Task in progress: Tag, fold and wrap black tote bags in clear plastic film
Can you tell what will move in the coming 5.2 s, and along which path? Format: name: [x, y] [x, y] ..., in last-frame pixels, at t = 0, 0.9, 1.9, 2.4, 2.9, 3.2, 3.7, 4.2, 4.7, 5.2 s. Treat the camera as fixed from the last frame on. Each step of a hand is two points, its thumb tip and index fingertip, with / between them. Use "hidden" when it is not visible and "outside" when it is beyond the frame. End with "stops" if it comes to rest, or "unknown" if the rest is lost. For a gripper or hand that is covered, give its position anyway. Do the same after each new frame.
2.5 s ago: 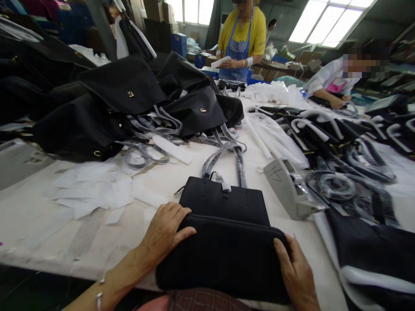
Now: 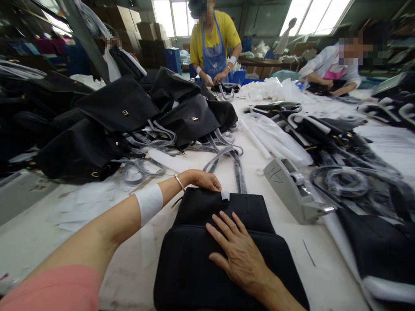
black tote bag with wrapped handles: [225, 246] [226, 246] [231, 246] [227, 231] [220, 228] [220, 228] [220, 228] [220, 228] [216, 224] [208, 214]
left hand: [221, 199]/[217, 199] [221, 193]/[217, 196] [203, 256]/[204, 224] [205, 258]/[210, 227] [254, 233]/[263, 229] [243, 211]/[245, 216] [243, 223]/[246, 222] [250, 224]/[246, 221] [253, 222]/[246, 221] unknown
right hand: [214, 253]/[206, 225] [215, 251]/[207, 225] [213, 249]/[210, 220] [219, 246]/[212, 225] [221, 237]/[218, 220] [254, 215]/[247, 216] [255, 146]/[257, 143] [258, 143]/[260, 140] [224, 151]/[221, 149] [229, 152]/[226, 146]

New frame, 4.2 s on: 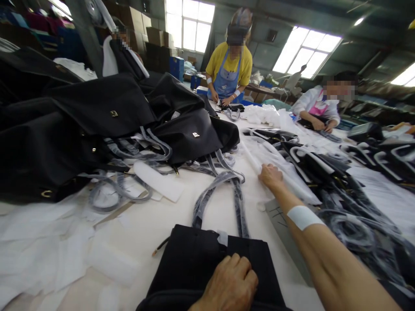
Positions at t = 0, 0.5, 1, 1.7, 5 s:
black tote bag with wrapped handles: [214, 281] [208, 275] [200, 261] [203, 250] [188, 257]
right hand: [261, 171]/[262, 168] [225, 177]/[221, 173] [232, 181]/[230, 173] [227, 185]/[224, 173] [219, 179]/[216, 176]

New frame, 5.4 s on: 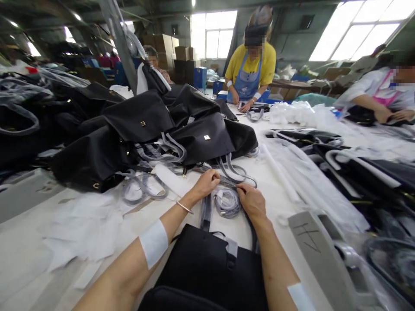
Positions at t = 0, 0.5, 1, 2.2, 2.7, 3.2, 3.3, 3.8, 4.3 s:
black tote bag with wrapped handles: [214, 276] [213, 278] [209, 275] hidden hidden [237, 273] [234, 271] [230, 263] [227, 262]
coiled strap in clear plastic: [227, 202] [228, 202] [234, 196] hidden hidden [235, 195] stops
left hand: [216, 179]/[218, 179] [222, 183]/[226, 180] [226, 181]/[230, 179] unknown

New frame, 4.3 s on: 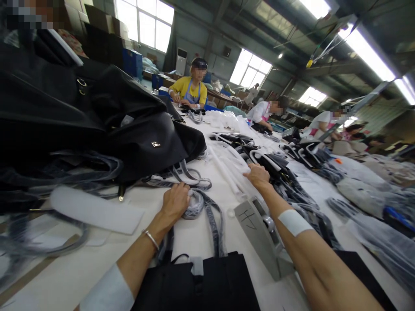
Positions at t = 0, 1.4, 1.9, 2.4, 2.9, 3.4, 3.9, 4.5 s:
black tote bag with wrapped handles: [191, 292] hidden outside outside [191, 309] [193, 306] [192, 307] outside
coiled strap in clear plastic: [193, 204] hidden [194, 209] [193, 207] [191, 205] [192, 207] [193, 211] [185, 215]
small brown cardboard strip: [32, 272] [32, 272] outside [189, 181] [214, 193] [194, 189] [195, 199] [196, 217]
right hand: [244, 174]/[246, 170] [102, 221]/[106, 223] outside [171, 188]/[170, 186] [198, 201]/[202, 201] [197, 197]/[193, 199] [199, 197]/[194, 192] [195, 203]/[186, 201]

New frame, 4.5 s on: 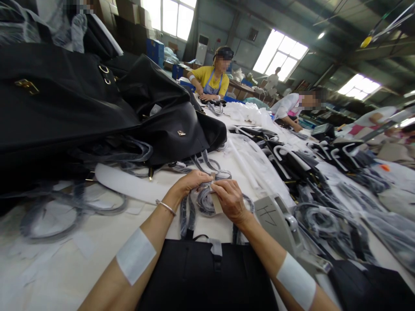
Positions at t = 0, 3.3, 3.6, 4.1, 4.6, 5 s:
black tote bag with wrapped handles: [209, 281] [230, 282] [212, 295] [212, 303] outside outside
coiled strap in clear plastic: [207, 200] [205, 205] [210, 209] [208, 210] stops
small brown cardboard strip: [217, 203] [211, 192] [213, 195] hidden hidden hidden
left hand: [216, 179]/[210, 185] [210, 193]/[207, 190] [210, 196]/[209, 192] [208, 199]/[214, 191] [208, 197]/[213, 192] [209, 197]/[212, 195]
right hand: [217, 190]/[210, 188] [212, 190]/[212, 188] [214, 192]/[212, 193] [214, 196]/[210, 195] [213, 196]/[210, 195] [210, 211]/[209, 197]

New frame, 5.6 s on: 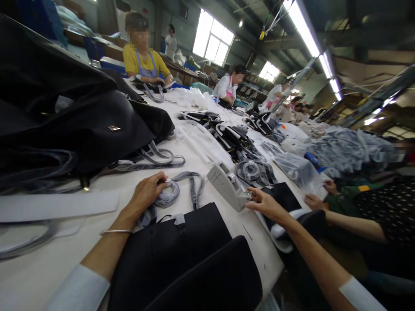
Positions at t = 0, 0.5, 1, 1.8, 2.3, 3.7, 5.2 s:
black tote bag with wrapped handles: [182, 259] [183, 259] [183, 259] [182, 261] [179, 276] [177, 276] [180, 276]
coiled strap in clear plastic: [167, 194] [168, 193] [167, 193] [168, 192] [167, 193] [168, 194] [169, 183]
grey tape dispenser: [228, 187] [218, 174] stops
piece of clear tape: hidden hidden [233, 177] [238, 189] [224, 192] [169, 181] hidden
left hand: [167, 184]/[167, 182] [167, 183]/[167, 181] [166, 183]/[167, 181] [167, 184]/[167, 181] [167, 185]/[167, 182] [163, 186]/[165, 179] [149, 170]/[151, 167]
right hand: [248, 201]/[247, 190] [231, 182]/[231, 179] [234, 177]/[234, 180] [239, 187]/[239, 190] [226, 192]/[226, 190] [168, 184]/[171, 179] [182, 179]/[176, 165]

